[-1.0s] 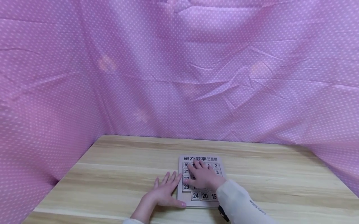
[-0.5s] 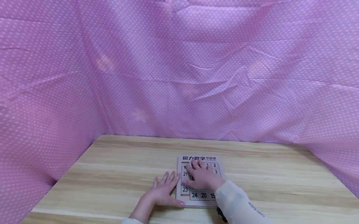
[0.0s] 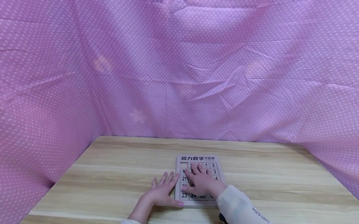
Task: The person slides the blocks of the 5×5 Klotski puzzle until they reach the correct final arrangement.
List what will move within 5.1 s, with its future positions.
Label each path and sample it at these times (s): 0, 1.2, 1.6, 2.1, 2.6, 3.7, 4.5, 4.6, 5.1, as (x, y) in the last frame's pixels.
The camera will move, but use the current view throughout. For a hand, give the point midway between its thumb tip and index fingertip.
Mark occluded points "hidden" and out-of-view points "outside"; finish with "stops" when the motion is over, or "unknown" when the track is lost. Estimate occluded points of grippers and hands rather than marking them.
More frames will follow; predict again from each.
number 1 tile: (206, 165) (198, 165) (198, 164) (198, 164) (198, 164) (198, 164) (198, 164) (198, 164) hidden
number 2 tile: (213, 165) (206, 165) stops
number 3 tile: (215, 171) (215, 171) (215, 171) (215, 171) (214, 169) (212, 164) stops
number 4 tile: (217, 178) (217, 178) (217, 178) (217, 178) (216, 176) (213, 171) stops
number 5 tile: hidden hidden hidden (218, 187) (217, 183) (215, 177) stops
number 10 tile: hidden (220, 195) (220, 195) (221, 195) (220, 192) (217, 186) stops
number 11 tile: (191, 164) (184, 165) stops
number 23 tile: (184, 195) (184, 195) (184, 195) (184, 195) (184, 195) (184, 195) (192, 194) stops
number 24 tile: (194, 195) (194, 195) (194, 195) (194, 195) (194, 195) (193, 195) (198, 195) (198, 195) (201, 194)

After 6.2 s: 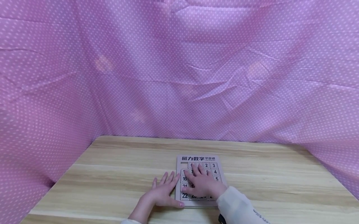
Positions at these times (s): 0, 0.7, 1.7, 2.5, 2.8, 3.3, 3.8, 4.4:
number 6 tile: (192, 165) hidden (185, 169) stops
number 10 tile: (220, 188) (220, 188) (220, 188) (219, 183) (218, 180) stops
number 15 tile: (218, 198) (218, 198) hidden (221, 193) (221, 191) stops
number 22 tile: (185, 195) (185, 195) (185, 195) (185, 195) (185, 195) (185, 195) (190, 197) (194, 196)
number 23 tile: (194, 196) (194, 196) (194, 196) (194, 196) (194, 196) (194, 196) (199, 198) (203, 196)

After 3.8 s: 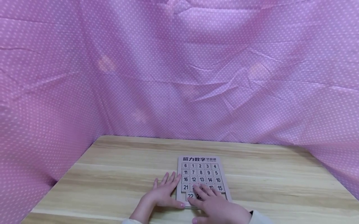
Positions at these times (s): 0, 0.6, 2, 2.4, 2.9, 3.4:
number 1 tile: (193, 166) (193, 166) (193, 166) (193, 166) (186, 164) (184, 163)
number 2 tile: (200, 166) (200, 166) (200, 166) (200, 166) (193, 165) (192, 163)
number 3 tile: (208, 166) (208, 166) (208, 166) (208, 166) (201, 165) (199, 164)
number 4 tile: (215, 166) (215, 166) (215, 166) (215, 166) (208, 165) (206, 164)
right hand: (185, 209) (188, 195) (186, 176) (209, 172) (203, 172) (205, 173)

